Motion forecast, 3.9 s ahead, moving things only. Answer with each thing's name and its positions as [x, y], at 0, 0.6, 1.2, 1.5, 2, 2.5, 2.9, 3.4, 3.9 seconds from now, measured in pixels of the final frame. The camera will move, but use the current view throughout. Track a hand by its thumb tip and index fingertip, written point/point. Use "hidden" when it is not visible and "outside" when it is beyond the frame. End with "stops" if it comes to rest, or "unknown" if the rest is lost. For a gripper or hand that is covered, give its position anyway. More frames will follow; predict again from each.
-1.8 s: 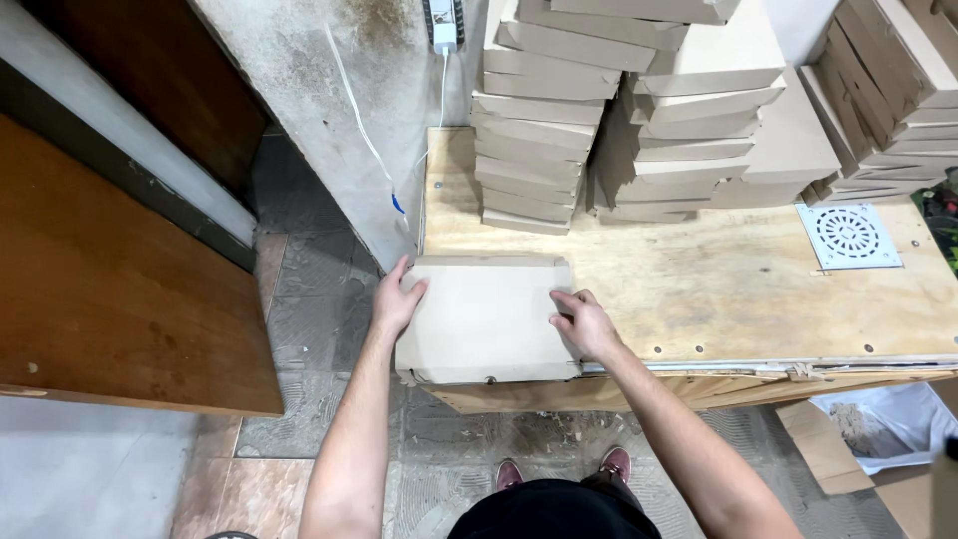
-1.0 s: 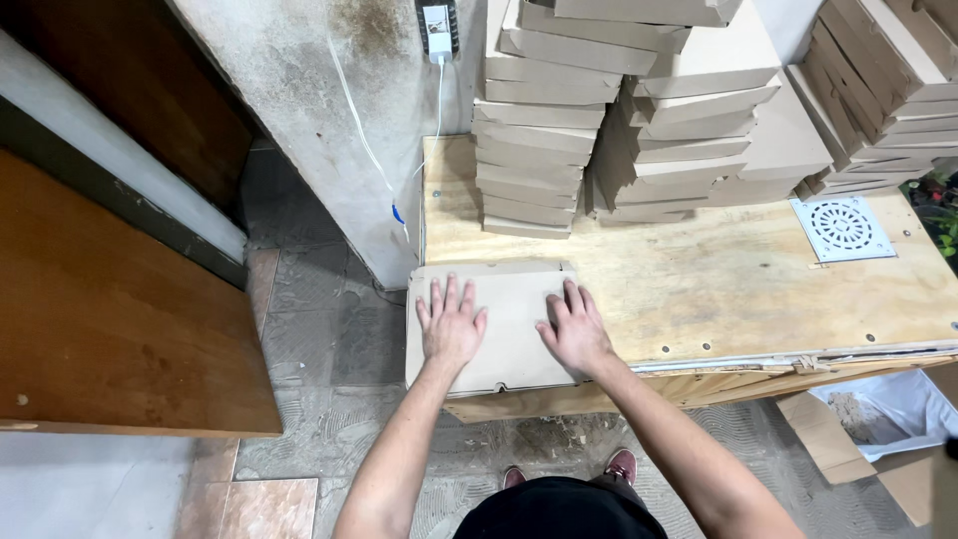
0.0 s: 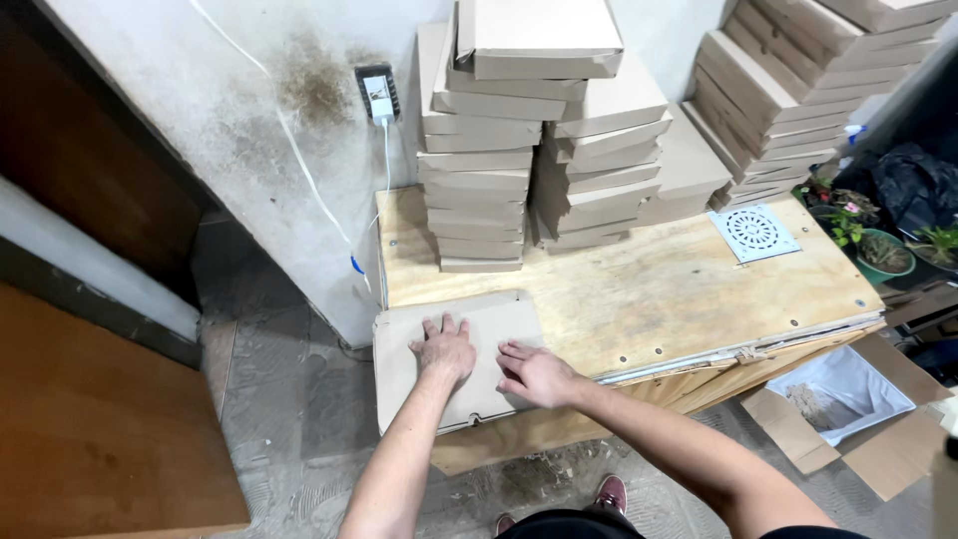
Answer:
cardboard box lid: [686, 154] [686, 154] [686, 154] [686, 154] [682, 138] [689, 150] [704, 185] [706, 238] [667, 298]
left hand: [471, 348]/[465, 324] [509, 319]/[493, 306] [644, 299]/[634, 291] [650, 299]/[636, 296] [665, 305]/[643, 291] [651, 297]/[638, 295] [667, 253]/[658, 266] [687, 272]/[658, 265] [658, 297]/[622, 301]
right hand: [497, 383]/[495, 357] [620, 347]/[646, 370] [693, 292]/[708, 314] [711, 249]/[724, 267] [688, 172]/[681, 195] [702, 188]/[698, 206] [716, 230]/[712, 248] [772, 281]/[755, 297] [697, 294]/[700, 283]

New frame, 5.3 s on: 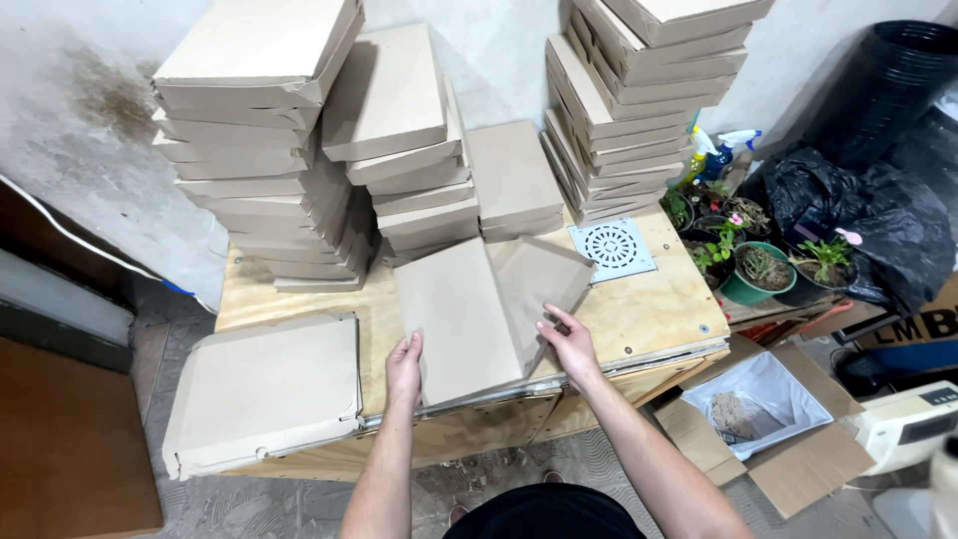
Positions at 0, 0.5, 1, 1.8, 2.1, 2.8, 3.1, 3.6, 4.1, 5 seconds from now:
cardboard box lid: [458, 320] [445, 315] [452, 319] [477, 314] [475, 338] [517, 389] stops
shallow cardboard box tray: [542, 292] [614, 282] [626, 255] stops
left hand: [418, 329]/[423, 327] [405, 328]/[417, 328] [410, 327]/[422, 330] [470, 343]/[465, 333] [489, 386]/[485, 384] [467, 343]/[462, 319] [460, 323]/[463, 324] [463, 318]/[460, 324] [462, 323]/[457, 324] [440, 328]/[441, 339]
right hand: [537, 324]/[545, 305] [599, 307]/[614, 296] [559, 317]/[567, 302] [579, 248]/[556, 257] [531, 319]/[529, 300] [491, 331]/[482, 318] [487, 337]/[476, 320] [484, 335]/[475, 325] [486, 335]/[475, 322] [505, 336]/[502, 315]

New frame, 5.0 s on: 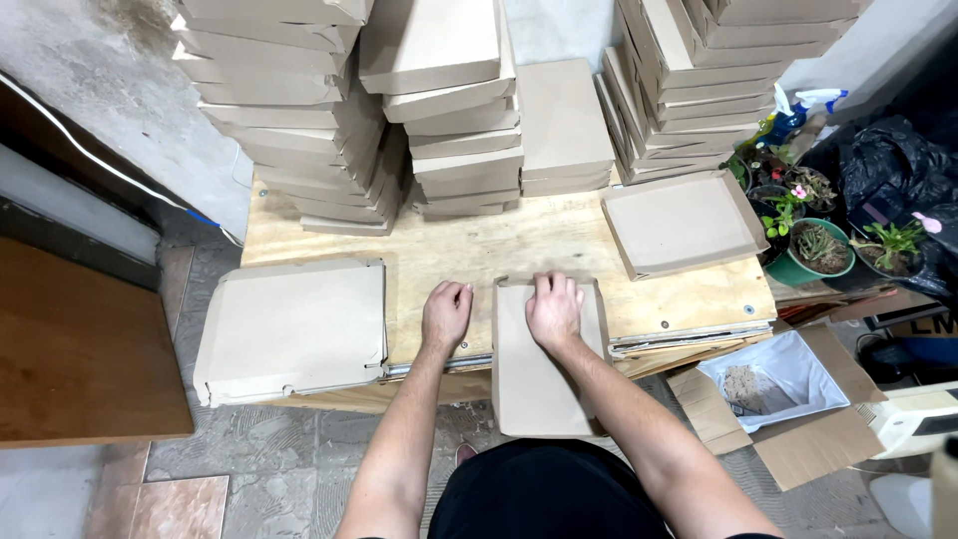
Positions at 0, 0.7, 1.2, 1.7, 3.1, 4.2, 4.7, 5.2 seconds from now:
cardboard box lid: [548, 356] [553, 327] [548, 329] [547, 331] [534, 324] [528, 340] [527, 341] [562, 313]
left hand: [470, 285]/[469, 296] [464, 281]/[463, 282] [468, 285]/[470, 282] [476, 288]/[471, 287] [462, 283]/[463, 284] [466, 279]/[468, 271] [458, 276]/[455, 276] [455, 269]/[460, 274]
right hand: [536, 299]/[536, 276] [475, 343]/[472, 334] [495, 310]/[484, 281] [493, 310]/[483, 289] [480, 347]/[478, 338] [485, 311]/[479, 274] [485, 310]/[480, 275] [484, 286]/[486, 285]

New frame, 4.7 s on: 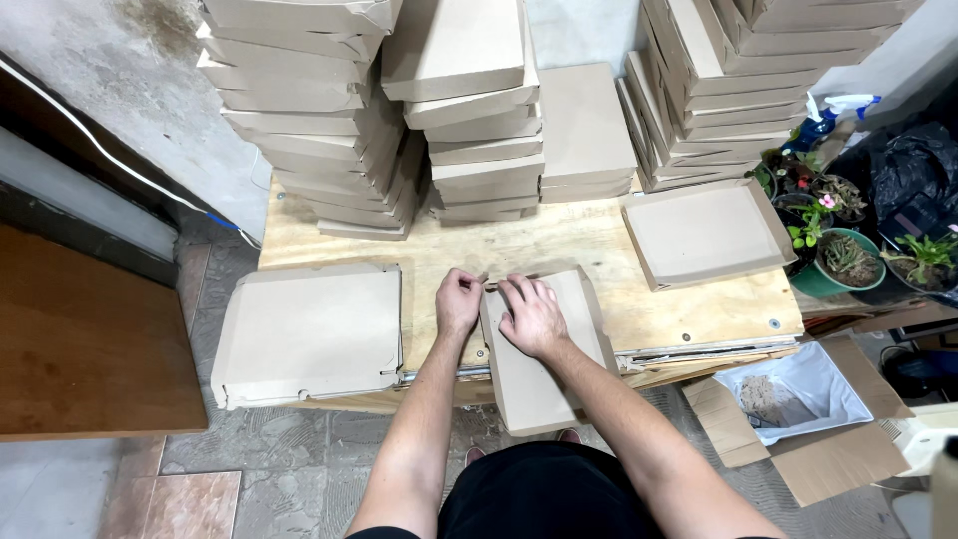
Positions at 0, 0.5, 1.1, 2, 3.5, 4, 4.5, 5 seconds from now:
cardboard box lid: [546, 349] [583, 322] [554, 347] stops
left hand: [477, 281]/[474, 281] [475, 275]/[480, 279] [475, 304]/[482, 289] [472, 305]/[475, 294] [483, 295]/[482, 290] [481, 294]/[480, 290] [481, 295]/[479, 294] [474, 291]/[469, 295]
right hand: [505, 317]/[500, 281] [503, 292]/[505, 291] [481, 311]/[501, 313] [488, 311]/[495, 279] [482, 311]/[494, 294] stops

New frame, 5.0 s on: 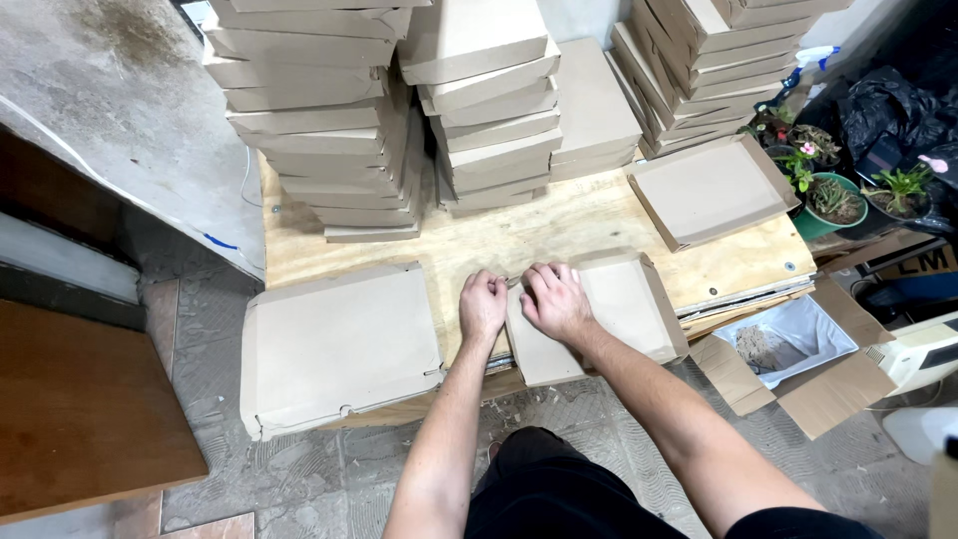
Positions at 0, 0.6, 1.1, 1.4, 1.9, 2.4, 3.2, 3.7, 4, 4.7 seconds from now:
cardboard box lid: [596, 317] [592, 325] [561, 317] [560, 324] [577, 333] [573, 335] [576, 337] [562, 337] [554, 335] [573, 278]
left hand: [502, 281]/[497, 286] [489, 288]/[487, 284] [501, 287]/[489, 282] [499, 299]/[495, 277] [485, 291]/[478, 271] [479, 288]/[477, 287] [492, 294]/[489, 282] [509, 309]/[511, 292] [520, 318]/[498, 287] [494, 249]/[488, 246]
right hand: [522, 295]/[525, 274] [538, 290]/[542, 282] [508, 348]/[503, 340] [520, 298]/[514, 282] [517, 297]/[504, 276] [509, 300]/[492, 281] [511, 297]/[506, 270] [516, 296]/[528, 260] [548, 292]/[570, 259] [596, 239]/[582, 234]

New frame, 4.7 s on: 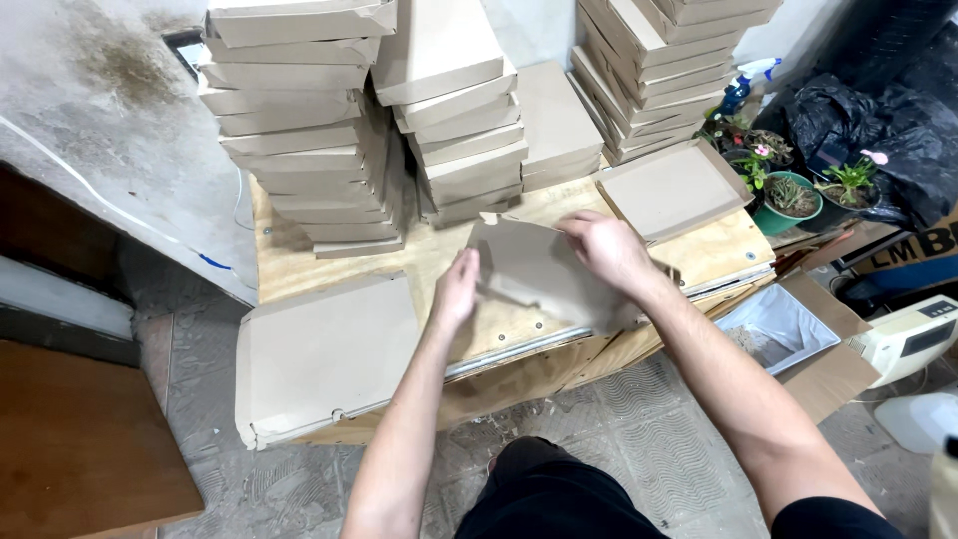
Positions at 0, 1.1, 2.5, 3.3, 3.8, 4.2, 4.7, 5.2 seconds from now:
cardboard box lid: [551, 274] [516, 304] [347, 343] [350, 343] [349, 344] [343, 345] [334, 355] [334, 355]
left hand: [476, 250]/[471, 251] [459, 325]/[450, 299] [261, 376]/[265, 358] [280, 365]/[250, 361] [298, 360]/[246, 369] [311, 378]/[249, 372] [355, 417]/[321, 381] [347, 416]/[333, 381]
right hand: [569, 236]/[556, 232] [557, 291]/[582, 270] [410, 321]/[421, 314] [398, 337]/[430, 339] [390, 344]/[430, 345] [391, 344]/[424, 317] [322, 328]/[331, 292] [321, 327]/[333, 289]

